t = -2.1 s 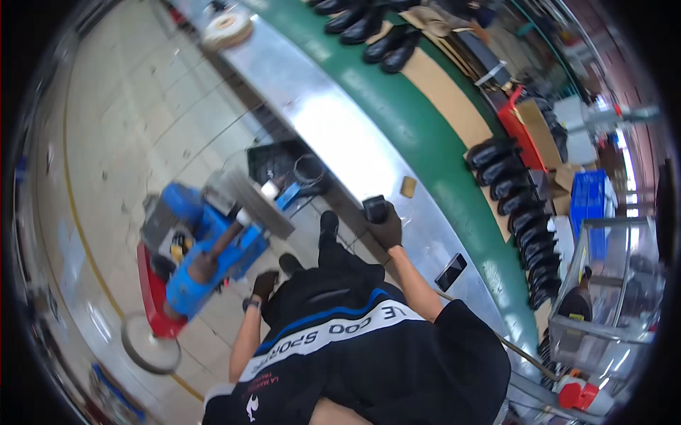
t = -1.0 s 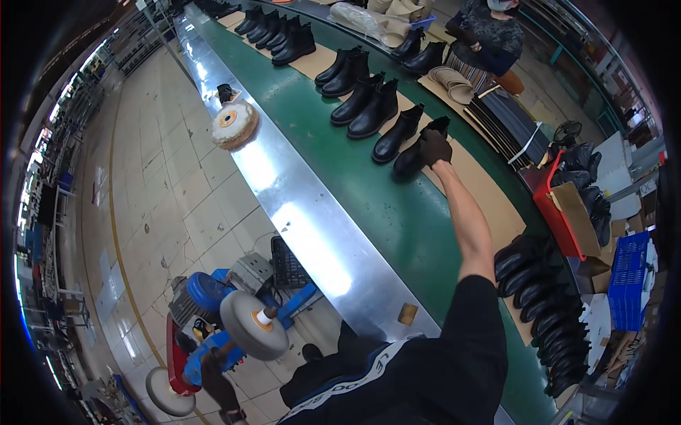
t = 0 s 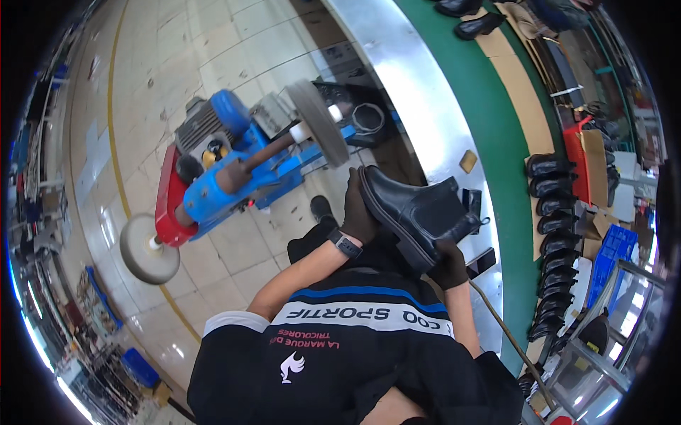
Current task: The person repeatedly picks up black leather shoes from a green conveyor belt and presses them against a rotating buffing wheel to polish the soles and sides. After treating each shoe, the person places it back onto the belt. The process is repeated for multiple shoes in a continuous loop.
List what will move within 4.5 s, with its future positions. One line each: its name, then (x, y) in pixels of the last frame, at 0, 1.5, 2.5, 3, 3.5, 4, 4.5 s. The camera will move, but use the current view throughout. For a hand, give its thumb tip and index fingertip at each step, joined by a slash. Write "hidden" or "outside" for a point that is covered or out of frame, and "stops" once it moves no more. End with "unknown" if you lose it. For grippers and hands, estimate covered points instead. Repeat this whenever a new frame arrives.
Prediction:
black leather ankle boot: (417, 214) (372, 202) (368, 192) (347, 183) (358, 181) (331, 179) (355, 187)
left hand: (356, 168)/(380, 166) (319, 168)/(345, 168) (339, 171)/(350, 166) (305, 176)/(304, 175) (356, 145)/(352, 146) (370, 222)/(375, 216) (329, 181)/(328, 172)
right hand: (441, 242)/(425, 226) (397, 240)/(386, 192) (380, 218)/(376, 190) (377, 168)/(365, 178) (361, 190)/(352, 191) (343, 196)/(335, 189) (355, 178)/(338, 186)

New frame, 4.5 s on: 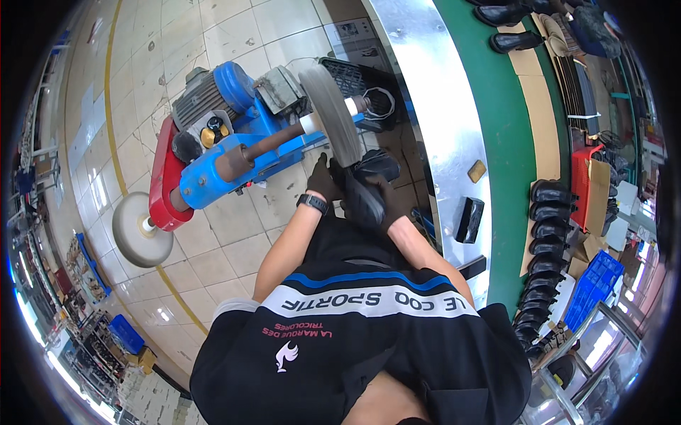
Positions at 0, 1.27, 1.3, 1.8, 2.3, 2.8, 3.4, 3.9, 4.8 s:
black leather ankle boot: (364, 187) (378, 194) (378, 195) (368, 192) (376, 207) (373, 196) (369, 194) (353, 174) (429, 201)
left hand: (336, 170)/(336, 160) (339, 167)/(339, 162) (340, 167)/(340, 164) (335, 172)/(339, 166) (352, 161)/(362, 166) (341, 182)/(347, 166) (342, 180)/(345, 162) (329, 178)/(337, 161) (385, 206)/(391, 186)
right hand: (366, 179)/(346, 183) (368, 218)/(386, 188) (365, 218)/(391, 184) (368, 233)/(382, 187) (389, 231)/(383, 195) (385, 205)/(393, 179) (388, 204)/(390, 181) (383, 147)/(358, 155) (444, 203)/(444, 199)

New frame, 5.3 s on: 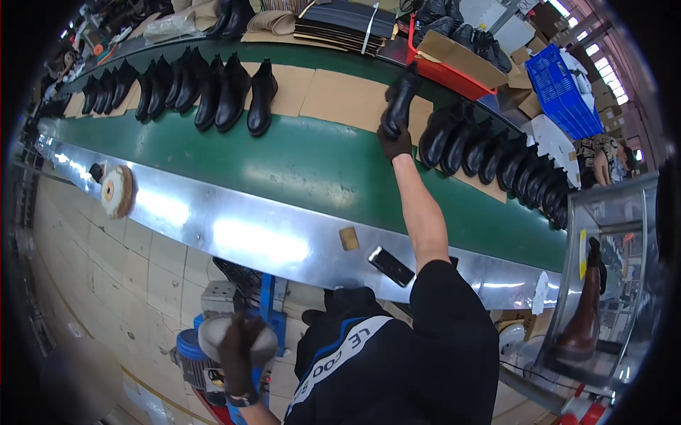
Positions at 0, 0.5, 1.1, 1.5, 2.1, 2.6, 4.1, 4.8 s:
black leather ankle boot: (262, 99) (262, 99) (258, 110) (277, 198) (305, 396) (306, 344) (303, 355) (281, 367)
left hand: (247, 331)/(245, 316) (301, 332)/(291, 315) (286, 347)/(281, 340) (270, 259)/(266, 244) (295, 367)/(289, 351) (267, 334)/(279, 311) (275, 328)/(288, 311) (249, 362)/(256, 360)
right hand: (395, 122)/(389, 122) (376, 143)/(375, 144) (249, 112)/(275, 104) (278, 237)/(276, 209) (358, 379)/(313, 371) (313, 347)/(309, 341) (319, 365)/(291, 352) (297, 331)/(301, 335)

